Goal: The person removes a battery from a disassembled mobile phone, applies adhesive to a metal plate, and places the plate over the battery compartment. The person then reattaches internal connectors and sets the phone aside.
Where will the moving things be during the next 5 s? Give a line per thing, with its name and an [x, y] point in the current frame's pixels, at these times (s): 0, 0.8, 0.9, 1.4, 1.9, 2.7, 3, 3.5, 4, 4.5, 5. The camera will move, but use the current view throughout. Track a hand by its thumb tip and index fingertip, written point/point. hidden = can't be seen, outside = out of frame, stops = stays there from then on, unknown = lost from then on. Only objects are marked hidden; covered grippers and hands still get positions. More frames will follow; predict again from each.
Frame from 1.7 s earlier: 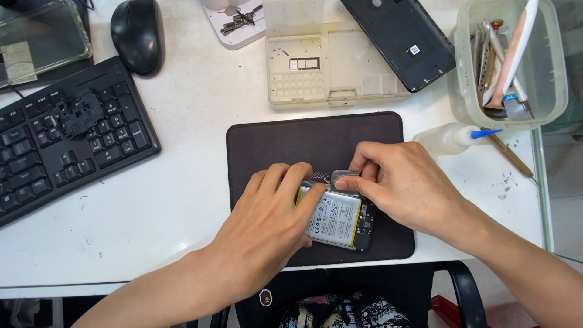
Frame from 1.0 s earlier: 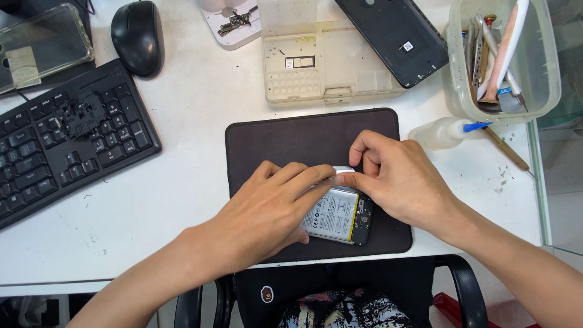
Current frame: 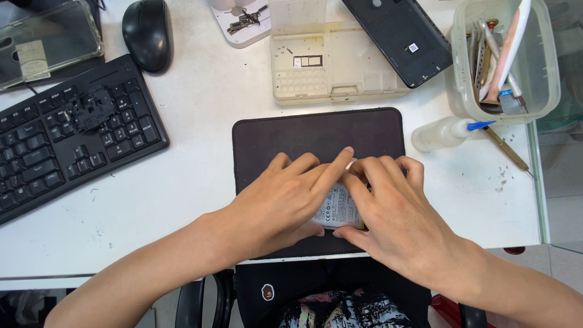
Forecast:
silver phone battery with yellow edges: [336, 205] [336, 206] [336, 206] [336, 207] [337, 208] [338, 210] [335, 217] [332, 234] [333, 235] [331, 214] [327, 207]
left hand: [314, 235]/[342, 151] [316, 239]/[335, 157] [316, 239]/[335, 158] [317, 239]/[333, 161] [319, 237]/[333, 164] [319, 239]/[331, 167] [317, 240]/[334, 167] [298, 242]/[333, 169] [299, 237]/[315, 174] [302, 237]/[314, 174] [301, 238]/[310, 176]
right hand: [337, 237]/[342, 175] [342, 244]/[343, 178] [341, 244]/[343, 178] [343, 238]/[343, 180] [341, 239]/[345, 193] [343, 237]/[354, 203] [343, 235]/[345, 204] [342, 247]/[334, 228] [344, 250]/[335, 229] [321, 234]/[328, 216] [314, 226]/[320, 211]

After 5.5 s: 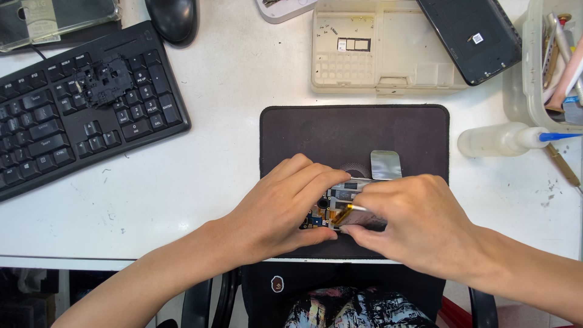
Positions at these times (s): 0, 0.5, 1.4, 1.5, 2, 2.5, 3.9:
opened smartphone body: [355, 204] [356, 212] stops
silver phone battery with yellow edges: [364, 217] [359, 227] [363, 214] [447, 187] [519, 245] [433, 240] [390, 259]
left hand: [332, 244]/[346, 181] [330, 255]/[347, 187] [332, 252]/[346, 186] [330, 251]/[345, 181] [331, 252]/[339, 169] [409, 272]/[398, 232] [373, 249]/[380, 238]
right hand: [349, 233]/[361, 221] [343, 249]/[358, 229] [353, 223]/[356, 205] [361, 218]/[362, 205] [476, 222]/[478, 213] [431, 224]/[421, 209] [439, 295]/[436, 273]

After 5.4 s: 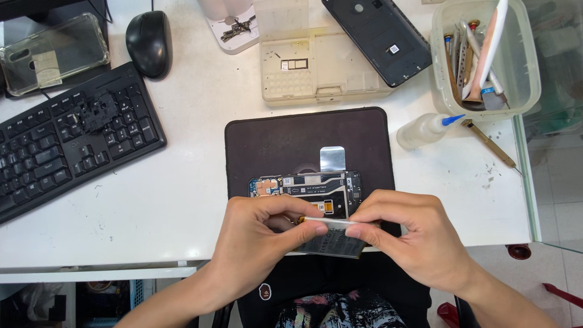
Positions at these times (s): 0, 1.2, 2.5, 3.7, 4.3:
silver phone battery with yellow edges: [333, 236] [212, 70] [338, 230] [202, 66] [202, 66]
small black fingerprint sensor with flex cable: [277, 195] [277, 195] hidden [285, 192] [289, 194]
left hand: [322, 228]/[322, 217] [186, 58]/[190, 53] [309, 229]/[314, 229] [237, 129]/[202, 79] [284, 229]/[312, 159]
right hand: [350, 231]/[348, 224] [335, 153]/[330, 140] [365, 218]/[343, 215] [337, 228]/[333, 159] [338, 227]/[329, 160]

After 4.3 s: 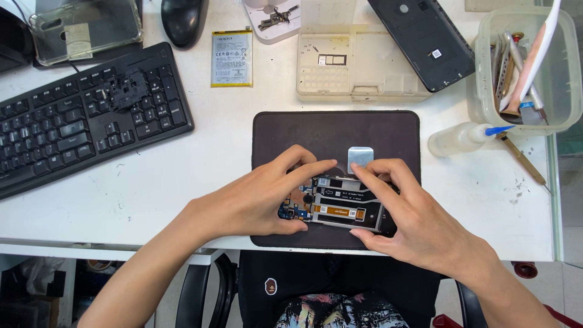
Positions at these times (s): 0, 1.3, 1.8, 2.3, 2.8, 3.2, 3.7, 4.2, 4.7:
opened smartphone body: [335, 201] [340, 185] [341, 186] [341, 183] [341, 187] [342, 186] [340, 186] [340, 190] [338, 191]
left hand: [298, 234]/[334, 164] [322, 223]/[308, 160] [321, 222]/[305, 159] [324, 219]/[303, 156] [323, 222]/[304, 159] [326, 226]/[302, 153] [328, 226]/[301, 155] [326, 229]/[302, 157] [329, 232]/[301, 154]
right hand: [354, 237]/[353, 168] [326, 210]/[330, 200] [326, 215]/[329, 208] [320, 215]/[327, 205] [322, 216]/[326, 206] [339, 215]/[340, 204] [333, 221]/[332, 207] [339, 229]/[335, 215] [325, 207]/[319, 187]

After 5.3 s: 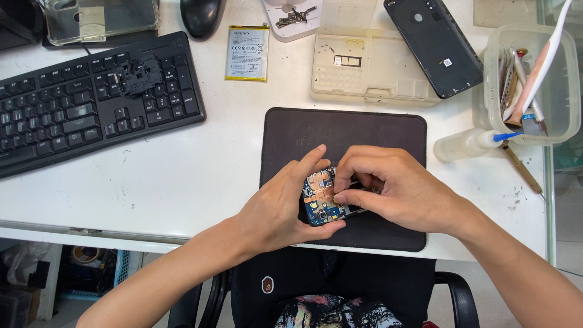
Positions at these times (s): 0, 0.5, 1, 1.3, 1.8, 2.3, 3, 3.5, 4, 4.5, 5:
small black fingerprint sensor with flex cable: [336, 193] [339, 192] [345, 188] [354, 124] [350, 59] stops
left hand: [341, 230]/[322, 149] [340, 228]/[323, 147] [340, 229]/[323, 148] [336, 226]/[326, 149] [333, 226]/[326, 152] [335, 227]/[326, 154] [340, 227]/[331, 166] stops
right hand: [339, 201]/[343, 193] [340, 194]/[343, 193] [352, 185]/[352, 186] [365, 118]/[366, 111] [361, 46]/[365, 46] [360, 178]/[361, 166] [347, 213]/[351, 202] [341, 212]/[350, 207] [338, 210]/[349, 209] [340, 213]/[348, 202] [341, 208]/[346, 200]

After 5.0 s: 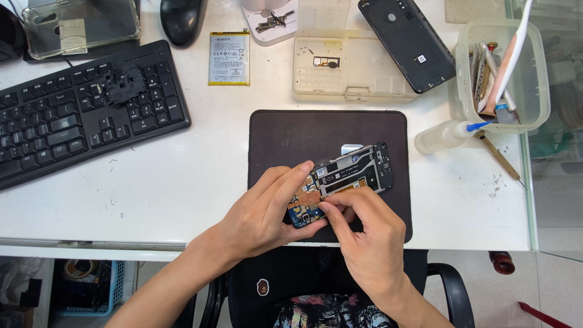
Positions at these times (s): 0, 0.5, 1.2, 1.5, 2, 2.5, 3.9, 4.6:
left hand: [321, 224]/[307, 164] [319, 223]/[310, 167] [320, 222]/[319, 188] [317, 223]/[323, 185] [316, 222]/[319, 180] [310, 219]/[307, 164] [309, 222]/[298, 149] [314, 211]/[321, 173]
right hand: [324, 206]/[328, 199] [329, 201]/[334, 200] [348, 201]/[353, 201] [357, 202]/[362, 204] [359, 207]/[365, 209] [357, 193]/[367, 191] [369, 193]/[364, 190] [369, 188]/[362, 173]

